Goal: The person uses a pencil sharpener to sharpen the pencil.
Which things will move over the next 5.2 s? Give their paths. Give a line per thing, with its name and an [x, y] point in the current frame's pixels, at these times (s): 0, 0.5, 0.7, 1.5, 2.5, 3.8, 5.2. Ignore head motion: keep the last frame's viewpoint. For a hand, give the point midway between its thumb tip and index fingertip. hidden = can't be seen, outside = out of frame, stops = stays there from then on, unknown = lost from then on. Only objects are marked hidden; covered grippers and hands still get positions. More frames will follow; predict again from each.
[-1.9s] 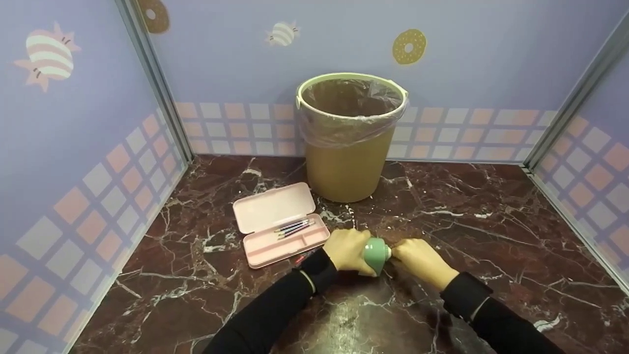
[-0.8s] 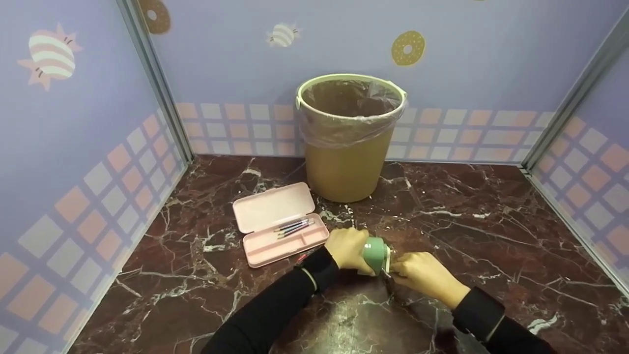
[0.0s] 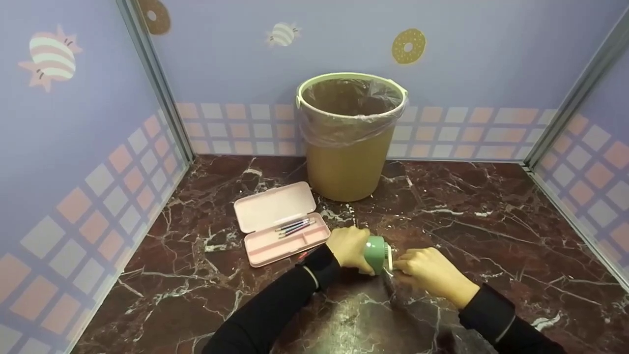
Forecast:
right hand: [393, 270] [394, 260] [394, 259] [394, 250] [391, 234] [393, 243] [395, 272]

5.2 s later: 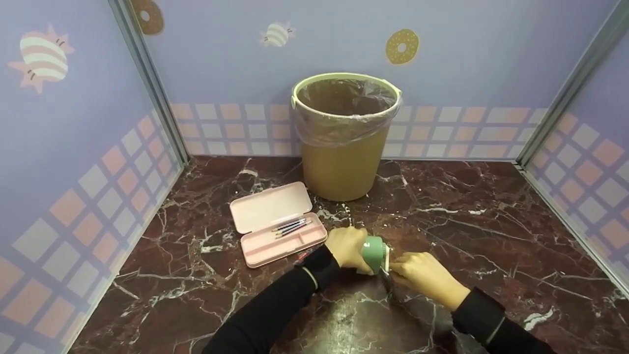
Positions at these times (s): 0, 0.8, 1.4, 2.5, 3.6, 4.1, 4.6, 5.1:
right hand: [391, 270] [393, 261] [392, 242] [387, 231] [387, 262] [391, 269] [391, 265] [393, 246]

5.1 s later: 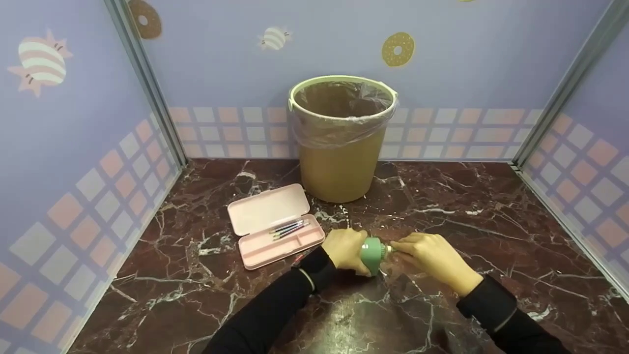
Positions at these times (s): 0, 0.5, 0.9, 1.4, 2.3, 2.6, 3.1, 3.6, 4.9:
right hand: [390, 246] [390, 239] [388, 235] [386, 232] [381, 240] [384, 246] [384, 263] [387, 269] [387, 235]

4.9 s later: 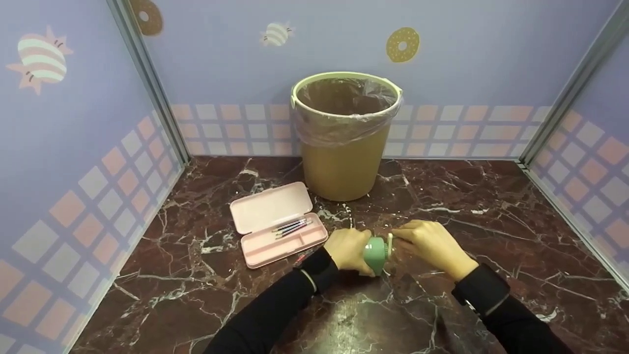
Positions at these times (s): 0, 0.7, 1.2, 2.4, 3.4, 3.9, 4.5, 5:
right hand: [391, 234] [384, 238] [387, 249] [395, 272] [392, 252] [389, 234] [387, 231] [390, 248]

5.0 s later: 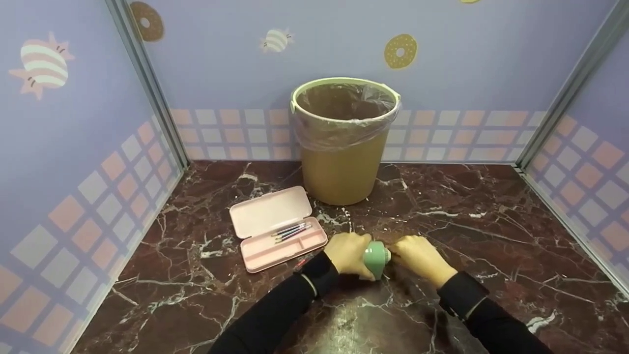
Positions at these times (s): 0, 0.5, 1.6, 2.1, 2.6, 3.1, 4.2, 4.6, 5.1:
right hand: [389, 252] [387, 269] [393, 260] [390, 241] [388, 235] [389, 253] [388, 272] [390, 274] [392, 251]

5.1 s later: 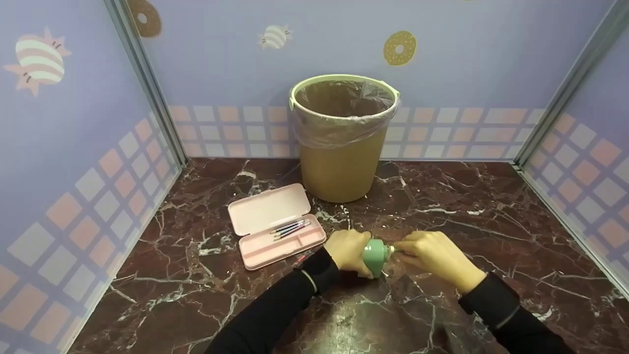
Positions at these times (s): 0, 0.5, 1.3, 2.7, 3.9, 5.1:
right hand: [391, 248] [388, 234] [388, 255] [391, 263] [384, 242] [388, 271]

